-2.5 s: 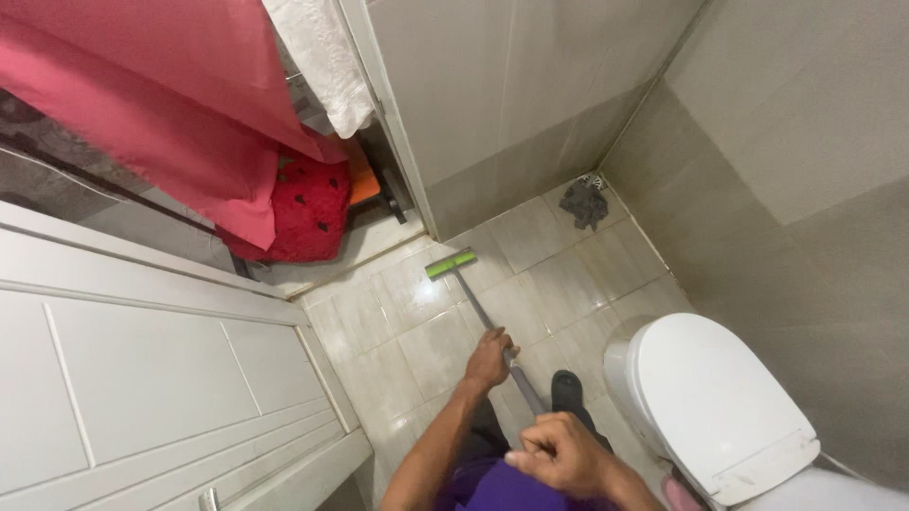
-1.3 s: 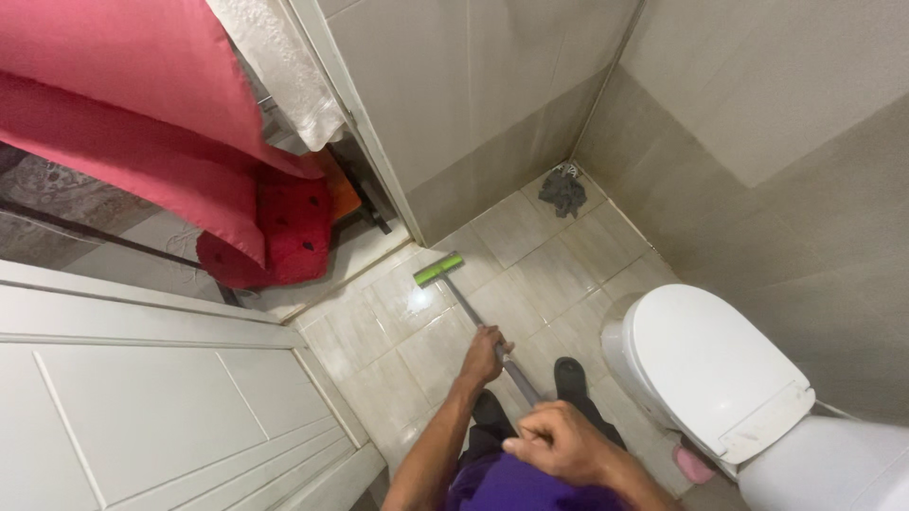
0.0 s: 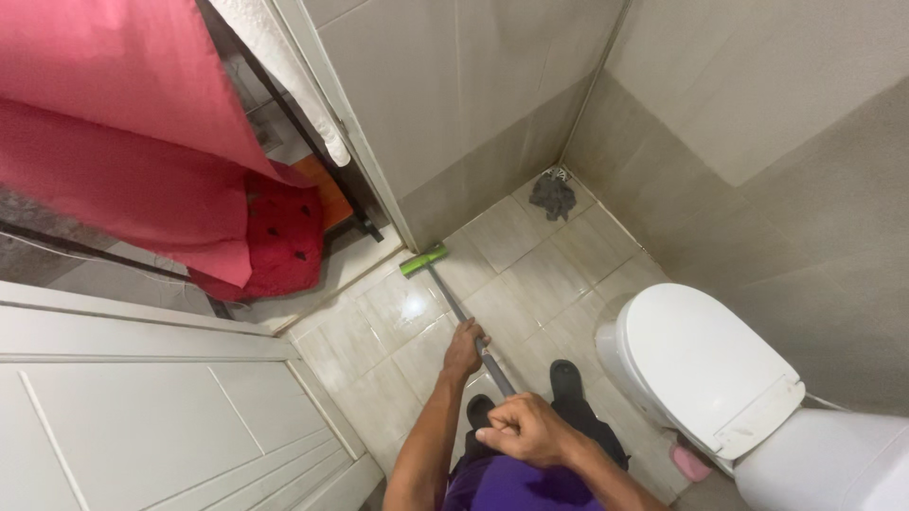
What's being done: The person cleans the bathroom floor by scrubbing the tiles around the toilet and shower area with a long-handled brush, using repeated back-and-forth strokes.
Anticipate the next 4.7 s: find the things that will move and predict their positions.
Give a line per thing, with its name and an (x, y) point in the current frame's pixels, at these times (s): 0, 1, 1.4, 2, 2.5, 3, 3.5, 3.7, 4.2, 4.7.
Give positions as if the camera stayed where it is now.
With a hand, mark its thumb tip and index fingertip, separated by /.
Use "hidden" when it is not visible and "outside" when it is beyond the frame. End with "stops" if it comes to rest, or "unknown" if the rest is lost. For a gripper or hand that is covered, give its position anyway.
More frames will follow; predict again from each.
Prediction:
long-handled green scrub brush: (459, 311) (480, 323) (476, 323) (489, 332) (481, 311) (507, 320) (525, 325) (538, 330) (539, 280) (584, 269)
left hand: (487, 341)/(485, 338) (515, 351)/(509, 351) (509, 348)/(501, 351) (525, 363)/(515, 363) (508, 334)/(503, 335) (539, 357)/(529, 358) (560, 361)/(553, 361) (573, 367)/(564, 369) (560, 312)/(555, 311) (604, 302)/(596, 307)
right hand: (482, 436)/(525, 432) (518, 451)/(567, 451) (505, 457)/(550, 452) (521, 481)/(572, 470) (508, 435)/(555, 432) (541, 462)/(589, 465) (581, 466)/(635, 470) (593, 486)/(646, 487) (590, 380)/(636, 387) (664, 362)/(708, 358)

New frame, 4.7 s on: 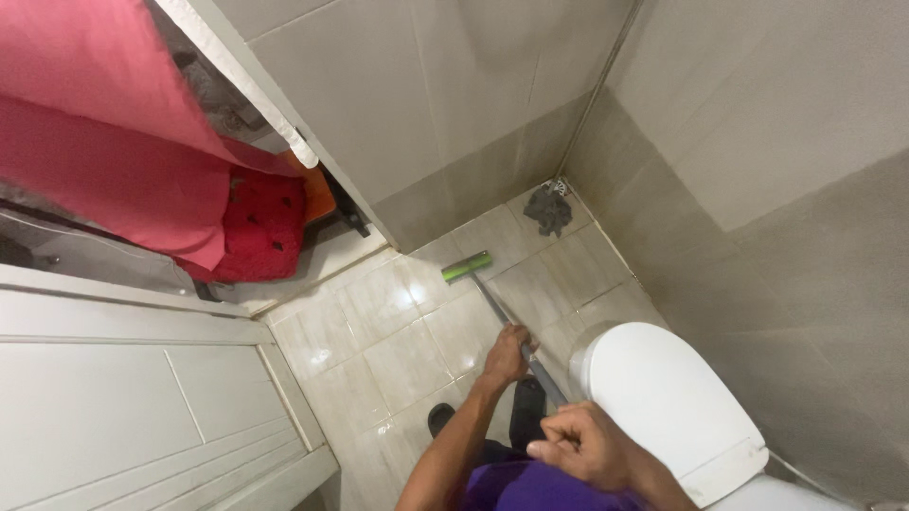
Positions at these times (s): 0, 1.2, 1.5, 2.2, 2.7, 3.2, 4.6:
long-handled green scrub brush: (503, 317) (496, 275) (506, 296) (494, 276) (479, 253) (513, 284) (518, 293)
left hand: (535, 345)/(526, 348) (526, 305)/(519, 307) (542, 329)/(535, 329) (528, 305)/(521, 308) (506, 277)/(500, 283) (544, 317)/(536, 318) (547, 329)/(544, 329)
right hand: (533, 448)/(581, 449) (548, 385)/(591, 380) (575, 430)/(624, 416) (560, 415)/(594, 393) (521, 331)/(557, 336) (580, 412)/(617, 404) (585, 421)/(632, 415)

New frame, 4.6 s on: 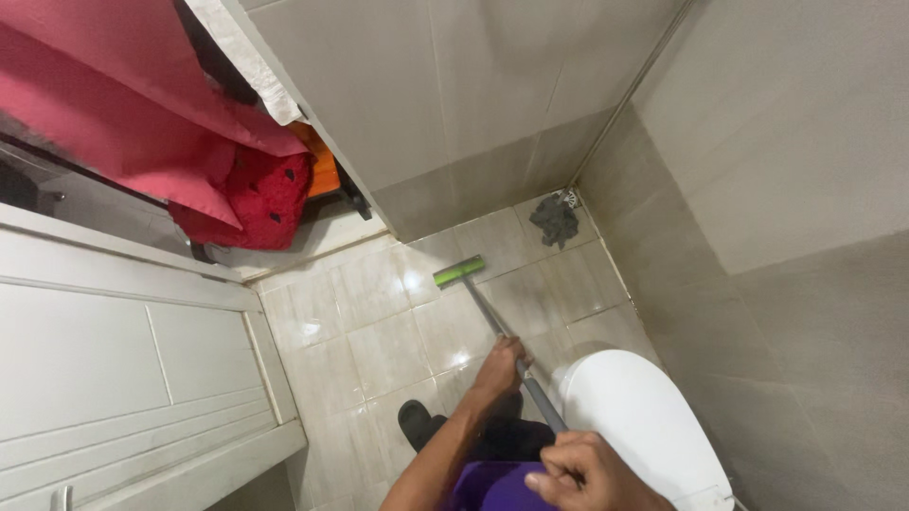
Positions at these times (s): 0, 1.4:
long-handled green scrub brush: (496, 325) (487, 297)
left hand: (525, 360)/(522, 360) (512, 322)/(504, 322)
right hand: (534, 482)/(583, 484) (507, 413)/(547, 424)

